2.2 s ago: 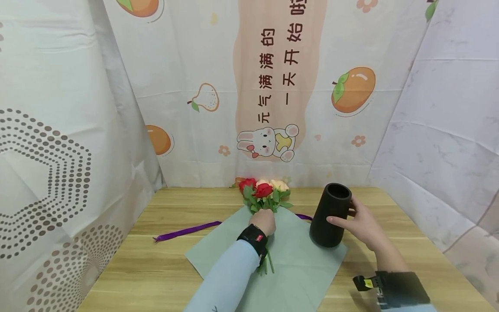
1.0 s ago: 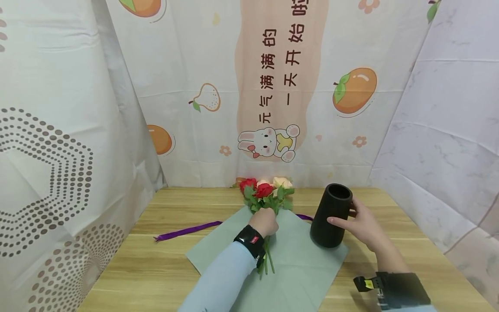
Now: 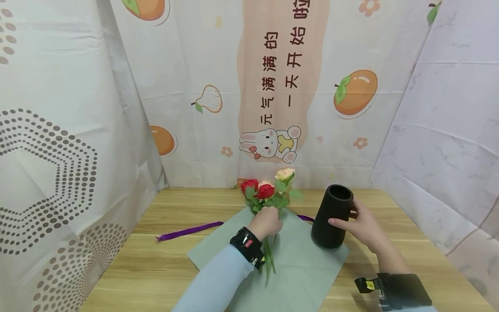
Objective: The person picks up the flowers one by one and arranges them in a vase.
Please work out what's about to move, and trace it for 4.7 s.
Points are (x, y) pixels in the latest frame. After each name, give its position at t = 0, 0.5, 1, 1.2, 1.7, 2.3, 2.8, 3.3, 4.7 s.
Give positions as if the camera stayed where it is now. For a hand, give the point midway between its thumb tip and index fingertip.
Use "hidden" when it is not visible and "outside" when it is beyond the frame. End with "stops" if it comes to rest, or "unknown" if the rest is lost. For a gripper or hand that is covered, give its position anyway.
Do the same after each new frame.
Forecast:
peach rose: (281, 198) (283, 197) (278, 193) (277, 192) (270, 187) (263, 181) (261, 174) (260, 170) (261, 153)
left hand: (281, 226) (285, 226) (284, 222) (283, 222) (283, 218) (280, 208) (279, 199) (280, 191) (282, 170)

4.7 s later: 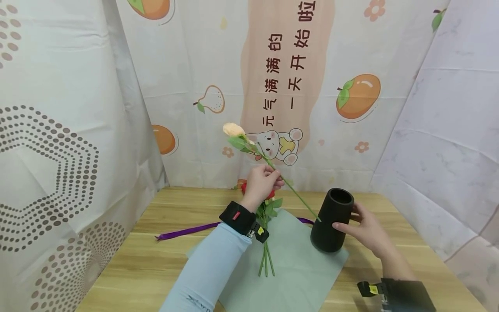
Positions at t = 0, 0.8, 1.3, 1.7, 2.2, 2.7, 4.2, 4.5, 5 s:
peach rose: (262, 155) (261, 148) (262, 143) (264, 136) (265, 134) (272, 129) (303, 141) (311, 143) (315, 145)
left hand: (283, 173) (284, 163) (287, 158) (291, 154) (291, 150) (298, 150) (328, 172) (333, 178) (334, 179)

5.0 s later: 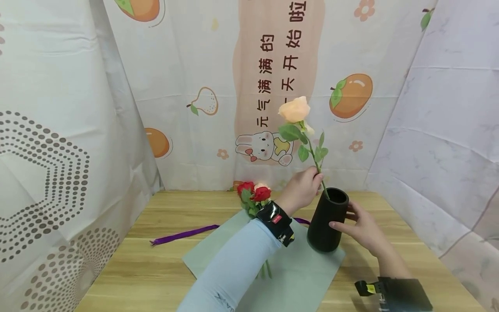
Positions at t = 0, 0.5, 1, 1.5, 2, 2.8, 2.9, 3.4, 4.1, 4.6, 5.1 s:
peach rose: (310, 145) (325, 148) (334, 159) (330, 160) (345, 161) stops
left hand: (328, 179) (334, 185) (334, 195) (333, 194) (323, 188) (295, 188) (291, 189) (273, 201) (265, 212) (266, 214) (266, 218)

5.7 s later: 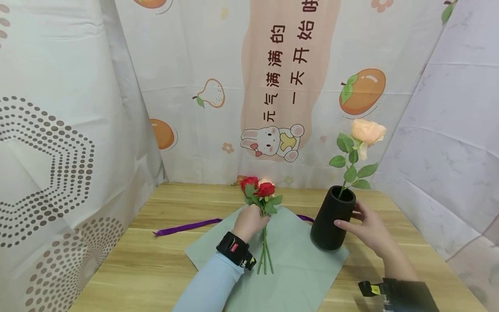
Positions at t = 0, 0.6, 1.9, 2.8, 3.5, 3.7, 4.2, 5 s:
peach rose: (265, 182) (265, 182) (265, 185) (266, 199) (267, 200) (267, 200) (269, 196) (275, 189)
red rose: (265, 198) (265, 198) (265, 198) (277, 201) (283, 207) stops
left hand: (269, 223) (271, 225) (269, 226) (272, 225) (269, 223) (269, 222) (270, 216) (278, 208)

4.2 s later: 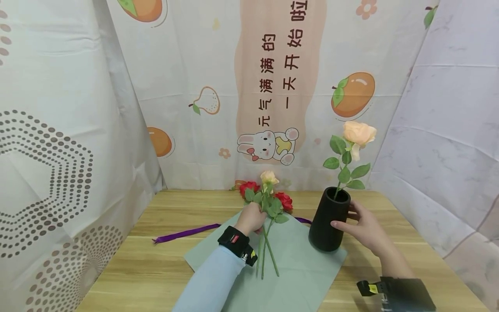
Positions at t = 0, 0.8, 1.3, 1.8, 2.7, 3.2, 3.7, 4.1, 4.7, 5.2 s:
peach rose: (266, 199) (271, 192) (275, 186) (277, 182) (277, 173) (273, 166) (273, 156) (269, 151) (263, 148) (259, 144)
left hand: (268, 220) (275, 210) (276, 208) (280, 206) (282, 195) (282, 186) (283, 179) (284, 171) (283, 163) (281, 155)

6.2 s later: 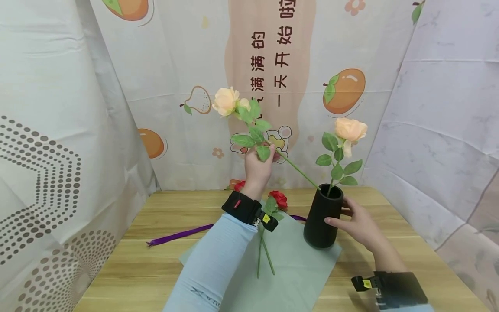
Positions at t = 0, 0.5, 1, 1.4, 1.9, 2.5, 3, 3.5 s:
peach rose: (258, 134) (265, 133) (273, 134) (284, 135) (295, 139) (309, 143) (314, 144) (324, 152)
left hand: (279, 145) (287, 147) (295, 148) (304, 151) (312, 158) (320, 164) (324, 165) (327, 176)

